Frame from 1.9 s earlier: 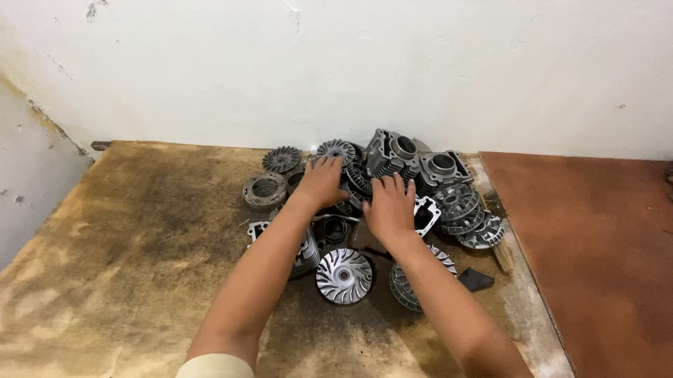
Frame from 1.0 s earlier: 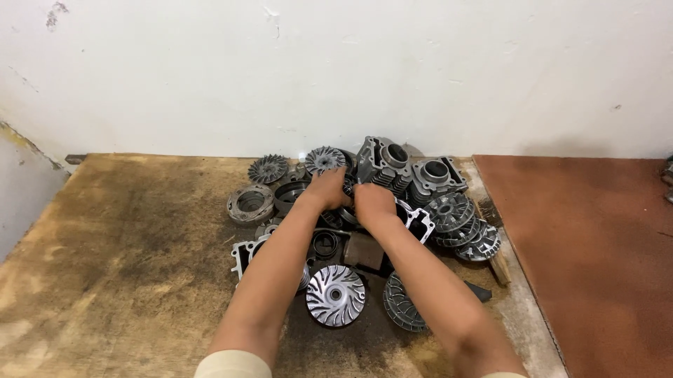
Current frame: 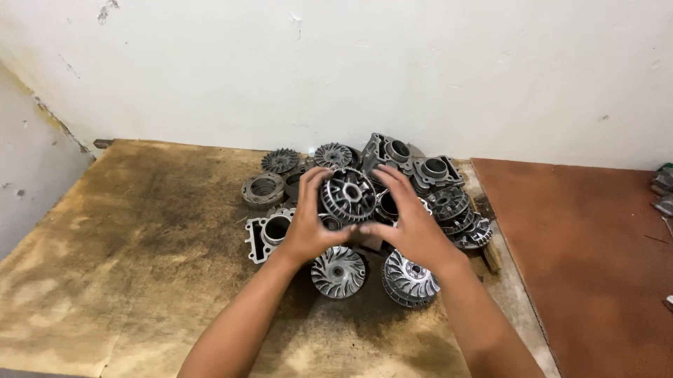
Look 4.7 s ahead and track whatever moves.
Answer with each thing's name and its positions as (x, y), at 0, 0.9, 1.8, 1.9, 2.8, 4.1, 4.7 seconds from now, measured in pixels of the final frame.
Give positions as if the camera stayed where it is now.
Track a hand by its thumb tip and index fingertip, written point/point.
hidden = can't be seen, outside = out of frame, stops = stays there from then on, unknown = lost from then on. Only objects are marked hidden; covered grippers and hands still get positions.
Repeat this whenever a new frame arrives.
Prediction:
round ribbed metal variator pulley: (349, 195) (362, 227) (331, 208) (331, 208) (336, 215) (336, 222) (341, 232)
curled brown and black sandpaper sheet: (369, 240) (369, 240) (369, 240) (369, 240) (370, 230) (397, 216) (403, 196)
left hand: (356, 227)/(333, 171) (377, 259)/(342, 200) (351, 233)/(310, 197) (351, 233)/(312, 198) (352, 242)/(312, 194) (314, 230)/(338, 212) (303, 219)/(333, 208)
right hand: (358, 230)/(374, 172) (357, 259)/(388, 212) (371, 255)/(379, 233) (371, 256)/(377, 234) (367, 249)/(369, 241) (407, 220)/(408, 204) (391, 223)/(365, 216)

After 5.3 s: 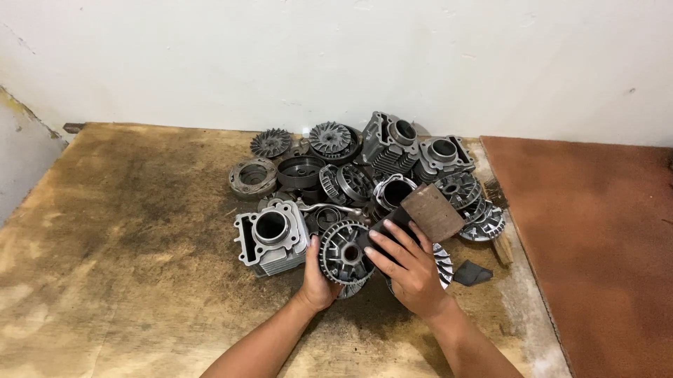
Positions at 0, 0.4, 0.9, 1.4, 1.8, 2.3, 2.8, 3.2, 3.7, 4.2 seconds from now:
round ribbed metal variator pulley: (347, 253) (345, 255) (350, 260) (352, 263) (352, 265) (352, 263) (352, 267) (354, 265) stops
left hand: (314, 237)/(353, 230) (312, 237)/(351, 232) (318, 239)/(356, 236) (320, 239)/(360, 237) (321, 240)/(358, 240) (320, 241)/(358, 240) (322, 245)/(356, 245) (324, 243)/(359, 240) stops
right hand: (382, 258)/(367, 250) (388, 267)/(365, 256) stops

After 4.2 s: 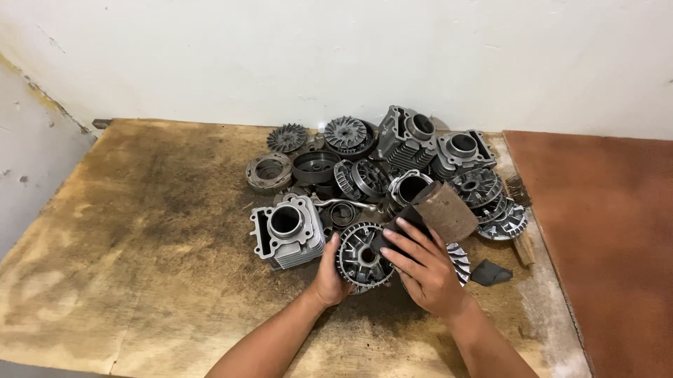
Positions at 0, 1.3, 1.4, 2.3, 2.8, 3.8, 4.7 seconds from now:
left hand: (335, 234)/(374, 230) (334, 236)/(368, 232) (333, 237)/(366, 232) (331, 232)/(365, 225) (332, 232)/(366, 227) (340, 242)/(367, 235) (346, 244)/(372, 240)

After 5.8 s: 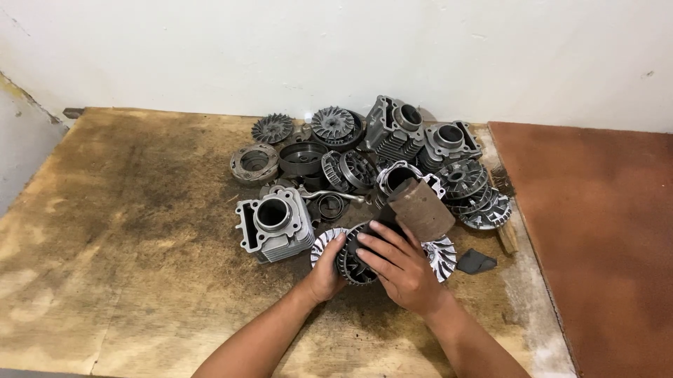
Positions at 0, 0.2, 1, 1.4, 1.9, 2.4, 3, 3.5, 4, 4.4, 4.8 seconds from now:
curled brown and black sandpaper sheet: (411, 216) (409, 216) (406, 220) (410, 219) (418, 216) (415, 217) (414, 218) (417, 215) (420, 212) (429, 206) (418, 212)
left hand: (337, 239)/(361, 236) (337, 237)/(364, 237) (339, 233)/(370, 240) (337, 231)/(368, 239) (336, 233)/(365, 240) (334, 234)/(363, 233) (335, 234)/(362, 234) (332, 232)/(360, 230) (323, 226)/(353, 222) (323, 223)/(357, 218) (327, 227)/(356, 222)
right hand: (370, 263)/(355, 250) (371, 264)/(356, 250) (372, 261)/(357, 256) (374, 261)/(360, 254) (381, 257)/(367, 249) (378, 261)/(361, 251) (378, 264)/(362, 252) (380, 260)/(366, 247) (384, 260)/(370, 247) (395, 252)/(380, 239) (382, 257)/(366, 248)

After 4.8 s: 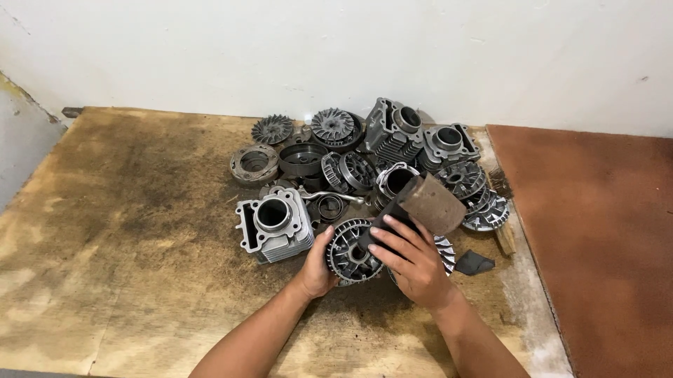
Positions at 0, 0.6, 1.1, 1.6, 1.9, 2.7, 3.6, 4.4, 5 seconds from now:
round ribbed metal variator pulley: (355, 251) (355, 252) (360, 256) (360, 256) (360, 259) (363, 268) (359, 278) (348, 288) (348, 287)
curled brown and black sandpaper sheet: (420, 212) (420, 213) (417, 214) (415, 215) (409, 219) (413, 216) (408, 218) (398, 224) (398, 224)
left hand: (327, 227)/(356, 222) (327, 227)/(357, 223) (335, 233)/(363, 232) (335, 234)/(363, 234) (339, 233)/(368, 235) (338, 227)/(373, 240) (339, 226)/(373, 237) (342, 231)/(366, 258) (341, 230)/(365, 261)
right hand: (383, 256)/(367, 247) (384, 256)/(367, 247) (380, 257)/(364, 249) (379, 260)/(363, 249) (373, 262)/(358, 252) (382, 262)/(363, 253) (381, 273)/(369, 269) (377, 284)/(363, 281) (379, 280)/(363, 278)

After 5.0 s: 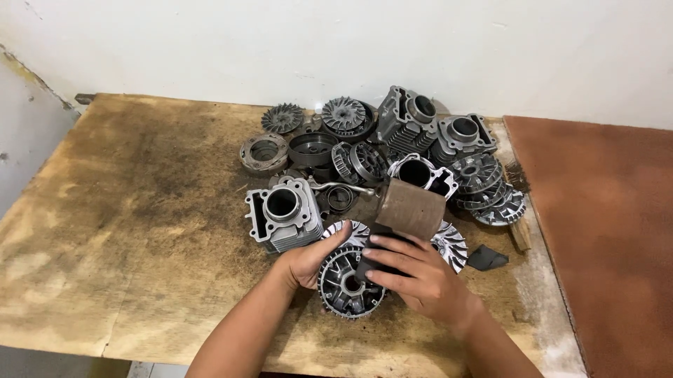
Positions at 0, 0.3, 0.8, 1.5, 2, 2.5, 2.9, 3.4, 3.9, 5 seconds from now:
round ribbed metal variator pulley: (352, 282) (350, 280) (353, 272) (352, 256) (350, 251) stops
curled brown and black sandpaper sheet: (405, 220) (407, 220) (410, 217) (420, 212) (425, 210) (438, 206) (431, 211) (433, 205) (433, 216) (430, 218)
left hand: (346, 225)/(370, 256) (342, 223)/(369, 243) (338, 219)/(367, 250) (331, 212)/(369, 236) (325, 210)/(365, 226) (330, 215)/(364, 226) (333, 218)/(368, 228) (336, 218)/(368, 228) (333, 216)/(370, 225) (329, 211)/(367, 225)
right hand: (384, 278)/(367, 275) (383, 274)/(370, 274) (385, 271)/(370, 266) (391, 255)/(376, 254) (401, 252)/(385, 251) (401, 252)/(390, 250) (389, 261)/(381, 253) (399, 246)/(391, 245) (392, 258)/(378, 253) (389, 261)/(378, 255)

